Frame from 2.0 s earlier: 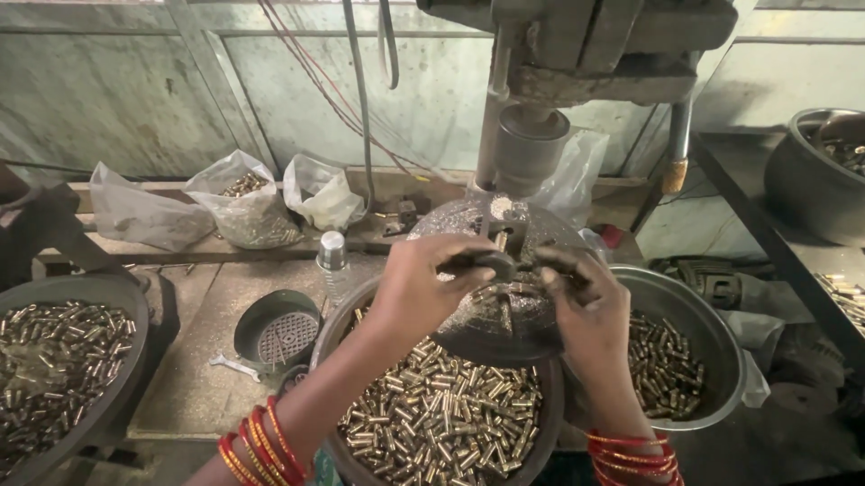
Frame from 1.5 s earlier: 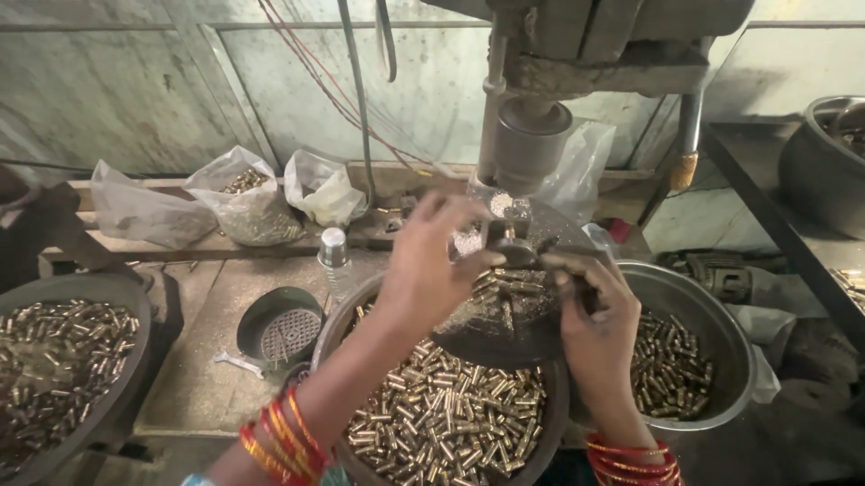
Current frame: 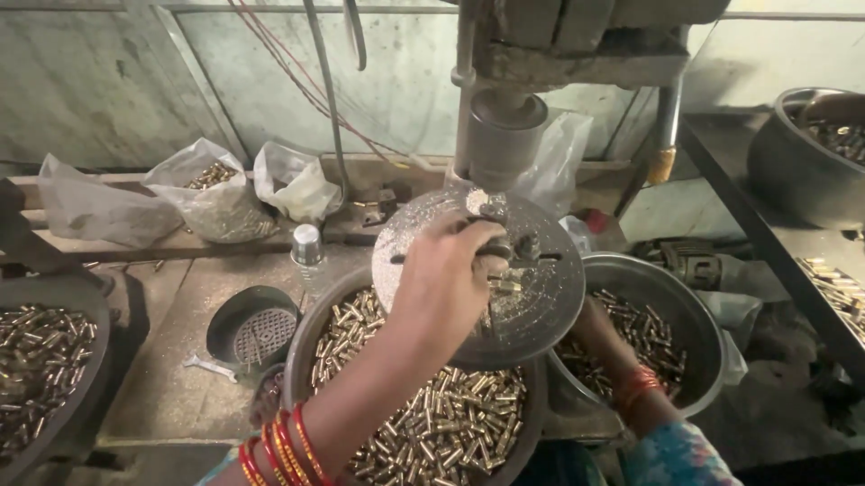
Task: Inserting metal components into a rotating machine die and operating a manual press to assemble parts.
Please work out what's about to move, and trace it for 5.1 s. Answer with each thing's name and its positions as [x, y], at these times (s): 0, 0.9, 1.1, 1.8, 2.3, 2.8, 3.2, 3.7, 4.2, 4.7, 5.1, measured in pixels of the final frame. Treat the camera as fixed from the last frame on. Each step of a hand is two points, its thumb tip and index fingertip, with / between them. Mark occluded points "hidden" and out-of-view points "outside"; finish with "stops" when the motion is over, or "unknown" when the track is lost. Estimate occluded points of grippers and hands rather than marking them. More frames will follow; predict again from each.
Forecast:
round steel die holder: [495, 250] [482, 271] [485, 276] [479, 255] [501, 254] [499, 245] [501, 243] [494, 242] [490, 255] [467, 255] [473, 260]
steel press lever with taped tip: [666, 134] [666, 134] [666, 134] [666, 134] [666, 134] [688, 68] [680, 85] [664, 118] stops
small brass pin: hidden [515, 268] [513, 267] [490, 232] hidden hidden hidden hidden hidden hidden hidden
small brass pin: hidden hidden hidden hidden hidden hidden hidden hidden hidden [556, 254] [508, 256]
left hand: [490, 258]/[501, 234] [483, 281]/[503, 256] [483, 280]/[503, 253] [474, 268]/[483, 239] [488, 257]/[498, 230] [482, 251]/[466, 172] [480, 250]/[467, 183] [486, 253]/[501, 223] [498, 266]/[503, 245] [470, 270]/[486, 244] [472, 266]/[490, 245]
right hand: [559, 311]/[555, 296] [536, 268]/[537, 256] [528, 265]/[526, 253] [543, 254]/[541, 236] [545, 268]/[531, 250] [631, 86]/[667, 36] [632, 59]/[641, 41] [560, 270]/[565, 252] [554, 293]/[541, 292] [584, 251]/[577, 245] [528, 255]/[528, 245]

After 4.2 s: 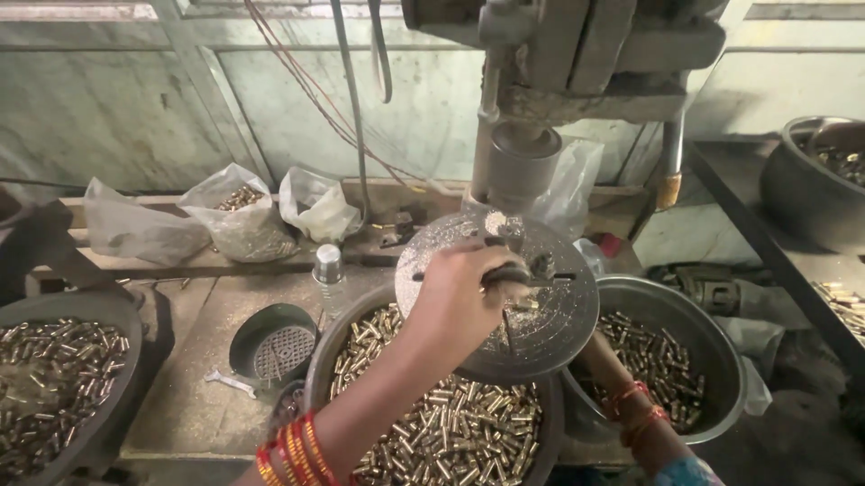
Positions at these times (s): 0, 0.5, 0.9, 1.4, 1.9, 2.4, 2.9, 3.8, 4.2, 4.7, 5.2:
round steel die holder: [507, 275] [485, 275] [491, 280] [497, 273] [505, 271] [510, 264] [510, 261] [506, 259] [497, 268] [481, 268] [488, 273]
small brass pin: hidden [571, 274] [524, 277] [530, 271] [506, 247] [507, 244] hidden hidden hidden hidden hidden
small brass pin: hidden hidden hidden hidden hidden hidden hidden hidden hidden [549, 269] [516, 271]
left hand: [515, 286]/[520, 265] [488, 290]/[503, 265] [490, 285]/[507, 266] [494, 279]/[502, 265] [496, 282]/[504, 257] [493, 266]/[468, 195] [498, 266]/[478, 195] [498, 267]/[511, 241] [506, 277]/[512, 259] [482, 276]/[502, 252] [486, 280]/[497, 259]
right hand: [568, 315]/[555, 313] [598, 272]/[591, 266] [543, 276]/[544, 266] [537, 276]/[536, 256] [554, 280]/[545, 262] [559, 282]/[543, 263] [623, 106]/[631, 92] [582, 322]/[575, 312] [578, 327]/[574, 316] [570, 270]/[566, 262] [528, 267]/[523, 252]

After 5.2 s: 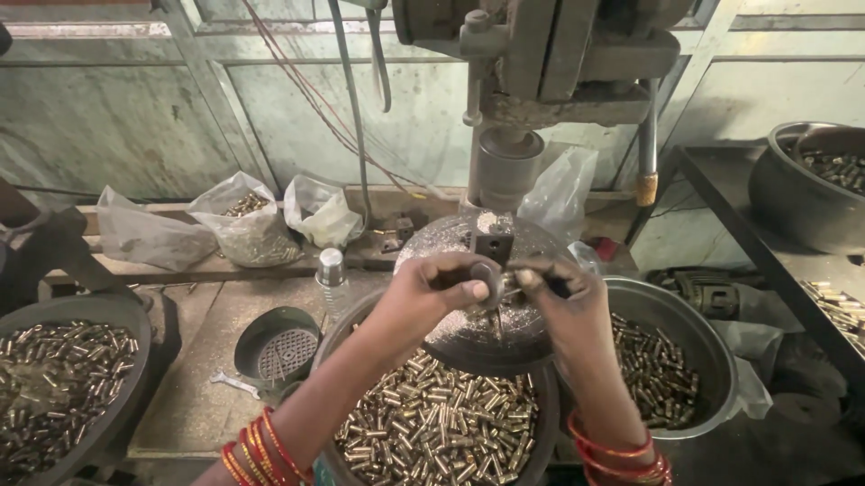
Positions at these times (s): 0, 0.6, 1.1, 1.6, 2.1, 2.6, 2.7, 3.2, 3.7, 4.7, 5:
round steel die holder: [484, 282] [496, 261] [493, 267] [498, 275] [496, 268] [463, 278] [473, 279] [480, 274] [489, 269] [504, 266] [495, 264]
steel press lever with taped tip: [647, 157] [647, 157] [651, 157] [653, 158] [644, 156] [644, 156] [644, 156] [644, 156] [644, 156] [641, 141] [640, 136]
small brass pin: hidden hidden hidden hidden hidden [597, 283] [554, 286] [515, 272] [489, 247] hidden hidden
left hand: [481, 288]/[493, 268] [483, 265]/[474, 223] [484, 272]/[469, 210] [485, 273]/[471, 230] [498, 276]/[507, 255] [469, 291]/[481, 270] [475, 287]/[492, 266] [479, 285]/[488, 263] [477, 279]/[488, 249] [488, 270]/[472, 209] [475, 265]/[451, 208]
right hand: [523, 276]/[518, 261] [554, 266]/[556, 243] [617, 106]/[627, 86] [615, 181]/[609, 171] [573, 342]/[571, 334] [610, 295]/[613, 283] [581, 291]/[580, 279] [526, 278]/[523, 257] [535, 287]/[522, 268] [597, 136]/[598, 123] [603, 153]/[596, 152]

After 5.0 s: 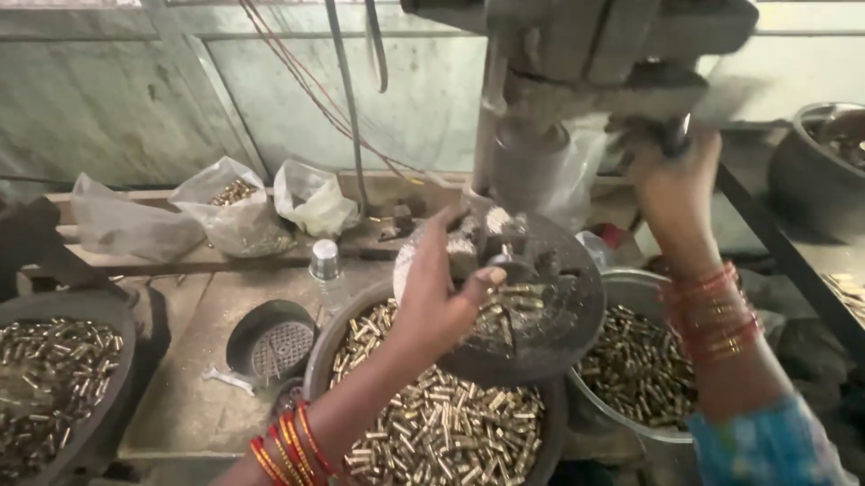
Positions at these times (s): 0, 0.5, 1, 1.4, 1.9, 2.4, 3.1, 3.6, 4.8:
round steel die holder: [511, 271] [506, 272] [468, 295] [492, 285] [484, 281] [487, 277] [495, 287] [464, 269] [501, 273]
steel press lever with taped tip: [680, 128] [676, 148] stops
small brass pin: hidden hidden hidden [532, 288] [535, 268] [539, 272] [524, 286] [491, 282] hidden
left hand: [489, 272]/[462, 209] [498, 280]/[513, 251] [477, 308]/[486, 285] [486, 289]/[508, 267] [476, 280]/[500, 256] [476, 277]/[496, 259] [485, 282]/[492, 279] [460, 277]/[454, 262] [499, 276]/[464, 188]
right hand: [627, 143]/[619, 142] [577, 333]/[569, 339] [615, 310]/[616, 299] [555, 290]/[554, 279] [552, 270]/[550, 260] [547, 280]/[552, 268] [531, 282]/[536, 268] [502, 276]/[503, 272] [594, 262]/[625, 239]

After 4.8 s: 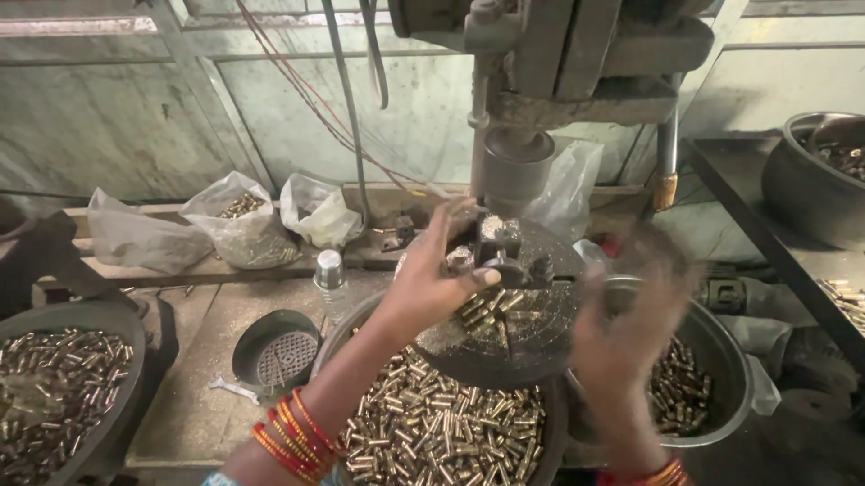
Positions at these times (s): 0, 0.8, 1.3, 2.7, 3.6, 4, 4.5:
round steel die holder: [501, 274] [498, 277] [501, 268] [502, 294] [498, 269] stops
small brass pin: hidden hidden hidden [533, 294] [495, 248] hidden hidden
left hand: [500, 277]/[466, 194] [494, 280]/[478, 215] [499, 277]/[507, 252] [498, 300]/[519, 283] [488, 278]/[484, 242] [495, 272]/[467, 201] [491, 265]/[471, 206]
right hand: [589, 263]/[618, 240] [623, 120]/[624, 111] [580, 336]/[573, 327] [542, 299]/[541, 280] [545, 305]/[529, 280] [629, 176]/[686, 127] [617, 100]/[624, 75]

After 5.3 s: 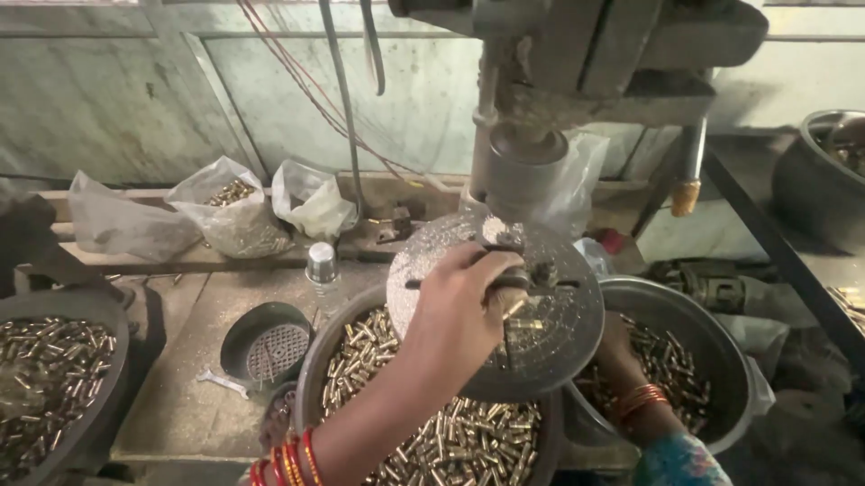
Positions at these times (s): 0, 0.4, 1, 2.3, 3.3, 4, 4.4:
round steel die holder: [510, 281] [498, 307] [491, 291] [507, 271] [508, 269] [507, 271] [458, 279]
left hand: [518, 293]/[520, 258] [513, 318]/[521, 294] [489, 299]/[512, 273] [490, 268]/[473, 205] [487, 269]/[487, 223] [516, 285]/[521, 262] [469, 292]/[476, 266]
right hand: [576, 320]/[576, 318] [593, 325]/[595, 319] [544, 285]/[541, 276] [629, 235]/[661, 220] [635, 182]/[646, 169] [577, 334]/[574, 336] [583, 339]/[577, 337]

